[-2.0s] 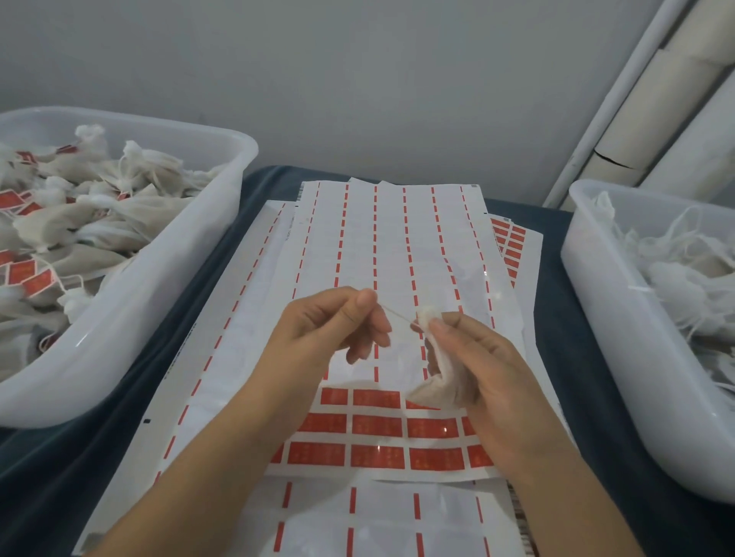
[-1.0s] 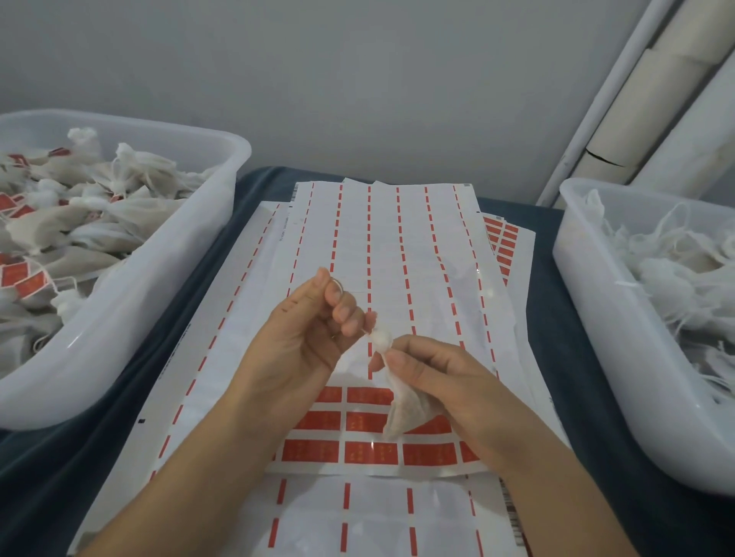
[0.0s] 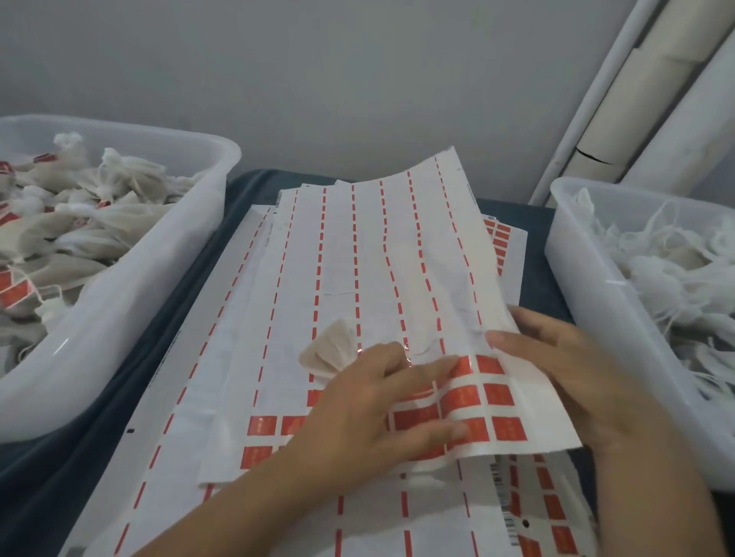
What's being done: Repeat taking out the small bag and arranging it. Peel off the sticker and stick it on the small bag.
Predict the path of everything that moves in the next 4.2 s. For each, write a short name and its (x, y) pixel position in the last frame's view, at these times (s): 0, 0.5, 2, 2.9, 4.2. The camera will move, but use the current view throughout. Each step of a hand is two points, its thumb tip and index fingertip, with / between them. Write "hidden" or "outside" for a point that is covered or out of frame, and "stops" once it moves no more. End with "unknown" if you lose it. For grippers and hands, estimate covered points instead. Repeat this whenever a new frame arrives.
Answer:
white sheet of red stickers: (373, 310) (367, 302) (332, 288) stops
red sticker label: (475, 365) (461, 326) (371, 316) (440, 245) (397, 340)
left hand: (474, 438)/(484, 368) (446, 378)/(457, 367) (371, 308)/(367, 308) (410, 347)/(403, 305) (388, 325)/(394, 336)
right hand: (480, 340)/(470, 312) (484, 318)/(452, 300) (444, 357)/(430, 321) (380, 346)/(421, 272) (413, 340)/(402, 339)

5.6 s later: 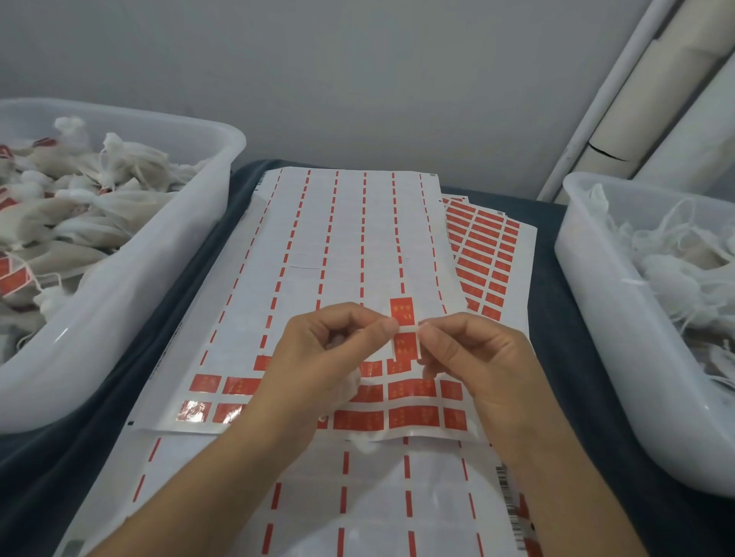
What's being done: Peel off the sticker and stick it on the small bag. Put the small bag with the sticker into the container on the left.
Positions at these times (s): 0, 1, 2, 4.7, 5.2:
red sticker label: (403, 328) (420, 337) (411, 322) (94, 244) (94, 244)
left hand: (395, 318)/(400, 332) (410, 342)/(415, 310) (406, 324)/(420, 326) unknown
right hand: (429, 337)/(417, 337) (426, 330)/(424, 328) (433, 331)/(416, 319) (632, 286)/(638, 286) (633, 202)/(613, 203)

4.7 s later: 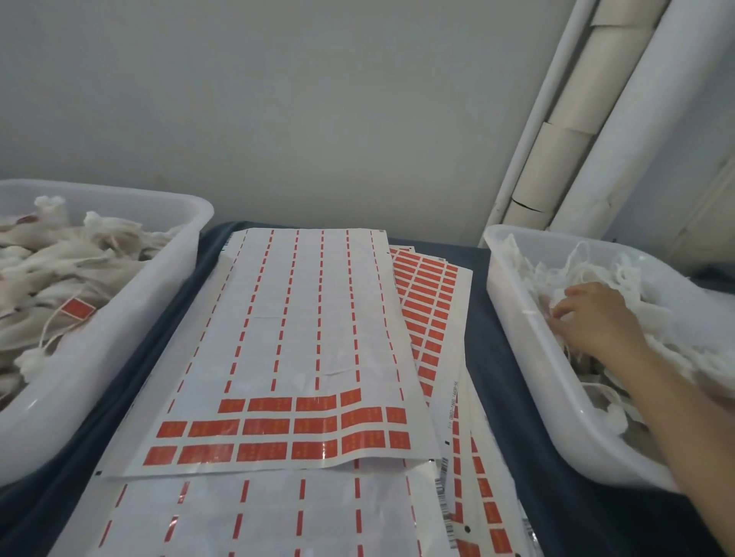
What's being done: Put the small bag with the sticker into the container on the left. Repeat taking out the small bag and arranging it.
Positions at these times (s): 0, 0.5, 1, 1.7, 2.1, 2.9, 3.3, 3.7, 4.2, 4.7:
small white drawstring bag: hidden (484, 295) (322, 370) (328, 379) (343, 372) (340, 414) (351, 421) (353, 418) (339, 408) (344, 407)
right hand: (542, 315)/(548, 315) (478, 259)/(469, 260) (364, 362)/(359, 358) (404, 341)/(388, 348) (361, 361)/(352, 372) (340, 371)/(333, 370) (341, 379)/(339, 366) (344, 377)/(337, 365) (344, 385)/(331, 375) (346, 379)/(326, 371)

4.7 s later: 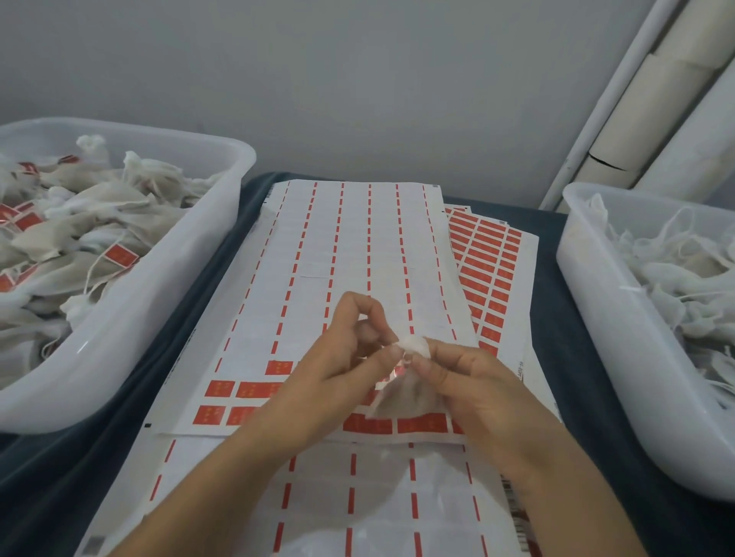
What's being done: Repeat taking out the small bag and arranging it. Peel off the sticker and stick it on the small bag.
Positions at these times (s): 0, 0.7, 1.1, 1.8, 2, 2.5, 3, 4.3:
small white drawstring bag: (405, 385) (419, 377) (413, 390) hidden hidden hidden hidden hidden
red sticker label: hidden hidden hidden (386, 371) (386, 370) (405, 355) (406, 357) (433, 347)
left hand: (406, 342)/(394, 325) (412, 352)/(415, 361) (331, 291)/(350, 313) (427, 375)/(413, 324) (429, 379)/(417, 321) (426, 373)/(411, 318) (420, 365)/(414, 342) (428, 367)/(415, 338)
right hand: (409, 354)/(384, 342) (422, 346)/(397, 334) (400, 361)/(394, 313) (458, 337)/(466, 315) (442, 364)/(442, 334) (439, 336)/(445, 319) (420, 350)/(441, 316) (433, 342)/(418, 340)

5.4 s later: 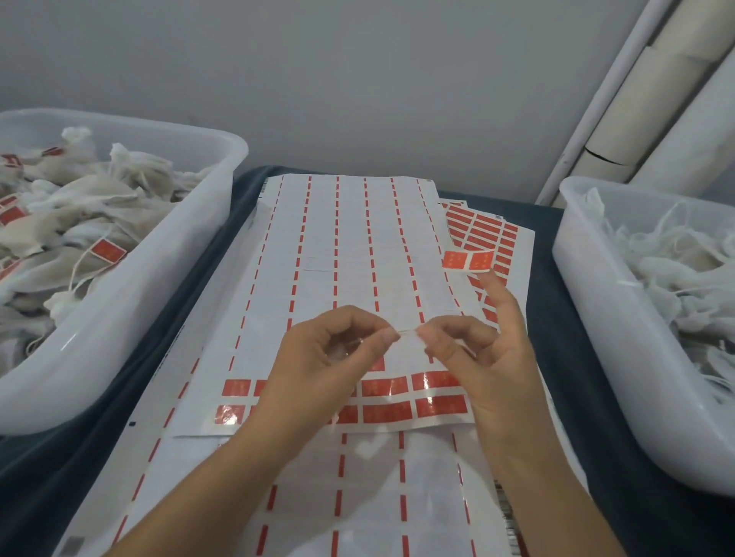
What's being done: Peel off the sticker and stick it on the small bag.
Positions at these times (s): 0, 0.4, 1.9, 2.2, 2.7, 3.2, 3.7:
red sticker label: (467, 261) (405, 356) (411, 336) (413, 340) (417, 343) (412, 329) (410, 337)
left hand: (399, 333)/(398, 335) (399, 340)/(405, 354) (405, 339)/(411, 337) (412, 348)/(403, 306) (429, 355)/(420, 333) (403, 339)/(418, 340) (404, 337)/(414, 329)
right hand: (429, 332)/(469, 270) (411, 354)/(402, 347) (430, 337)/(421, 334) (434, 339)/(418, 338) (436, 317)/(442, 302) (422, 344)/(417, 328) (421, 348)/(418, 335)

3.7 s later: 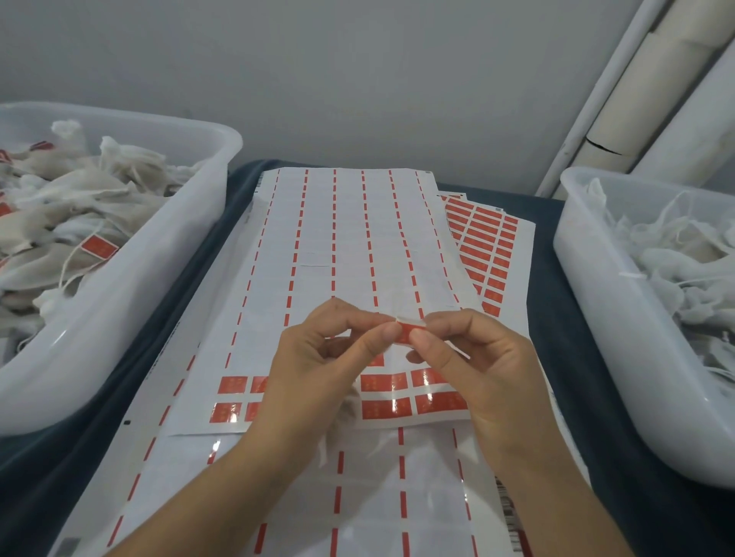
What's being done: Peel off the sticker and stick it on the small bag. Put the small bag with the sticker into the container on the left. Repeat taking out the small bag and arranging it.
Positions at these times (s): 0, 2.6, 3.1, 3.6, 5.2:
small white drawstring bag: (340, 423) (101, 224) stops
small white drawstring bag: hidden hidden (414, 344) (401, 399) (347, 446)
right hand: (419, 343)/(417, 330) (640, 272)/(634, 270) (425, 300)/(449, 268) (432, 306)/(393, 311) (474, 319)/(445, 315)

